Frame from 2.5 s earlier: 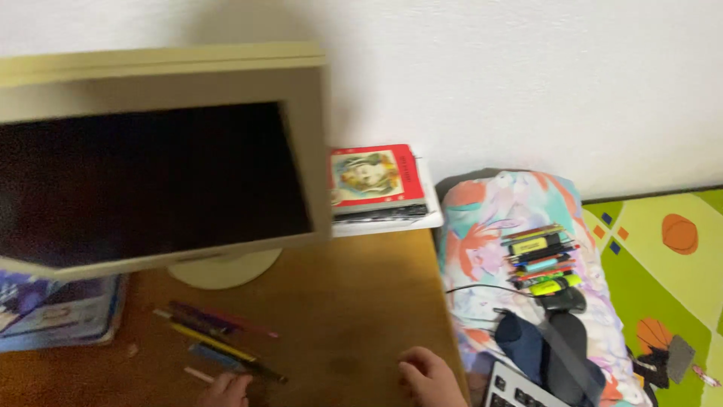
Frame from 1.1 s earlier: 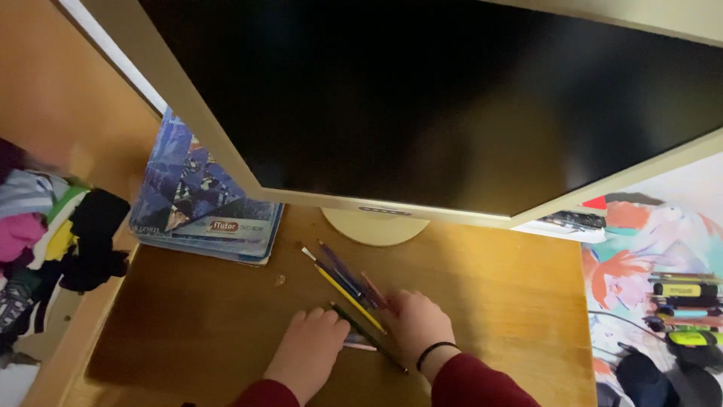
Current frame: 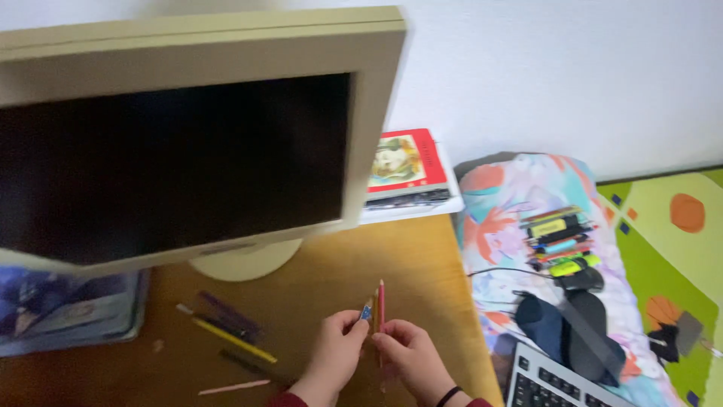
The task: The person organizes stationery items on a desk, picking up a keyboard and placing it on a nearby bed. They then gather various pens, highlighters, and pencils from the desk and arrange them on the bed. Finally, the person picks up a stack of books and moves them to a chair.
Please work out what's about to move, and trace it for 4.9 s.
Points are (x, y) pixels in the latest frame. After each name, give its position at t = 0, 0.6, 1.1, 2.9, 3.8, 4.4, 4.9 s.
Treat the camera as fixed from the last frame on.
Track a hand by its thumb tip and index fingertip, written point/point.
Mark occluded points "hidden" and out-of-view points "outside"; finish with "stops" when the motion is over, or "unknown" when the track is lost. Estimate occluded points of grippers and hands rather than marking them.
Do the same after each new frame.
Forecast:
short pink pencil: (234, 387) hidden hidden hidden (240, 366) (244, 340) (272, 306)
dark green paintbrush: (253, 366) (253, 366) (253, 366) (253, 366) (292, 369) (328, 360) (385, 295)
red pencil: (381, 317) (491, 272) (541, 224) (560, 215) stops
blue utility knife: (366, 311) (490, 264) (539, 211) (549, 195) stops
left hand: (365, 325)/(374, 330) (491, 269)/(499, 266) (517, 220)/(512, 229) (272, 386)/(259, 367) (234, 377)/(244, 367) (247, 343)/(242, 351) (280, 317)/(265, 333)
right hand: (375, 339)/(377, 346) (479, 283)/(475, 288) (538, 211)/(538, 216) (411, 319)/(406, 313) (330, 369)/(335, 368) (372, 352)/(372, 351) (423, 329)/(422, 322)

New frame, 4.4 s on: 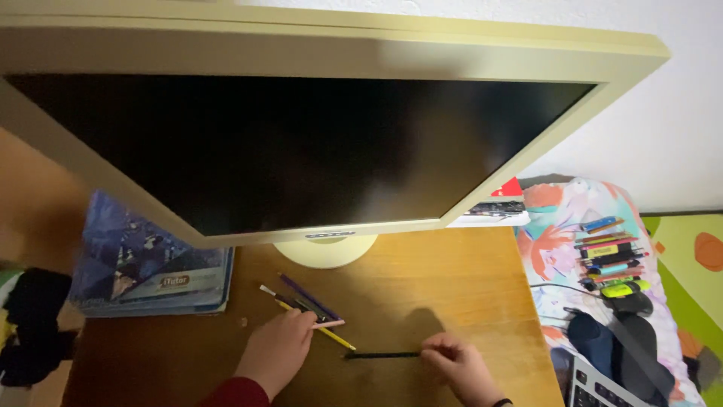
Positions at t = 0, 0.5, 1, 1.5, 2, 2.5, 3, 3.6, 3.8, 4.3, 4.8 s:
short pink pencil: (325, 324) (358, 294) (426, 295) (501, 282) (556, 269) (590, 294) (580, 286) (606, 249) stops
dark green paintbrush: (386, 355) (445, 297) (545, 293) (610, 267) (605, 251) (605, 251) (605, 251) hidden hidden hidden hidden
left hand: (311, 330)/(306, 338) (350, 307)/(338, 321) (417, 308)/(413, 323) (484, 294)/(488, 309) (530, 285)/(535, 294) (584, 308)/(582, 319) (555, 307)/(553, 314) (426, 322)/(430, 328) (396, 326)/(399, 330) (301, 343)/(305, 341) (295, 320)/(305, 294)
right hand: (424, 353)/(422, 352) (479, 334)/(476, 328) (536, 332)/(534, 319) (584, 282)/(595, 281) (589, 283)/(582, 271) (570, 304)/(558, 303) (589, 281)/(587, 286) (581, 276)/(574, 278) (558, 279)/(547, 281) (443, 292)/(437, 294) (361, 316)/(355, 302)

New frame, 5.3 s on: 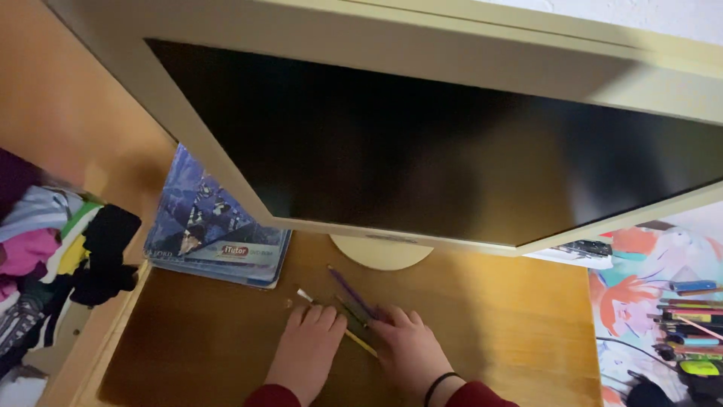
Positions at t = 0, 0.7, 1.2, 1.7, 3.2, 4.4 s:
yellow paintbrush: (349, 333) (336, 367) (347, 364) (395, 326) (619, 350) (713, 343)
purple pencil: (354, 293) (346, 290) (375, 311) (436, 340) (700, 365) (722, 354)
left hand: (328, 335)/(340, 329) (321, 372)/(328, 365) (330, 362)/(336, 368) (372, 335)/(361, 343) (614, 365)/(613, 368) (707, 331)/(705, 344)
right hand: (378, 349)/(366, 326) (353, 324)/(368, 311) (400, 337)/(404, 333) (454, 371)/(458, 365) (675, 359)/(675, 364) (695, 352)/(682, 354)

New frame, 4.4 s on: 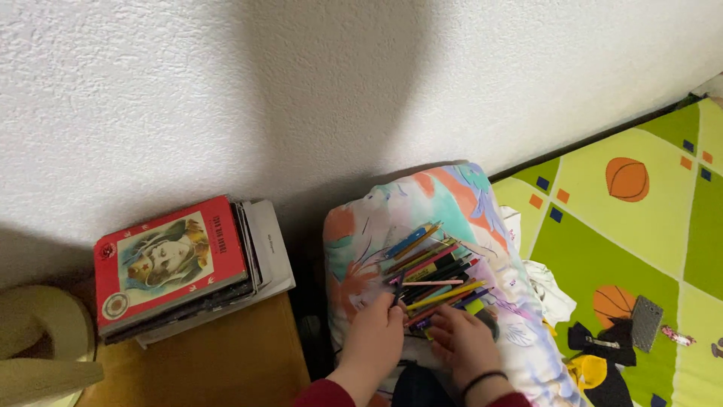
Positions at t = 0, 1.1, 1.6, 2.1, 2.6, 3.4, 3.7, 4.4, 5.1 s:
red illustrated book: (169, 261) (169, 261) (169, 261) (154, 272) (199, 374) outside outside outside outside
left hand: (397, 306)/(402, 320) (293, 376)/(301, 370) (186, 312)/(149, 282) (180, 299)/(141, 289) outside/(198, 385) outside outside outside outside
right hand: (443, 305)/(438, 311) (426, 328)/(425, 330) (279, 280)/(285, 257) (267, 259)/(269, 259) (343, 328)/(340, 324) outside outside outside outside

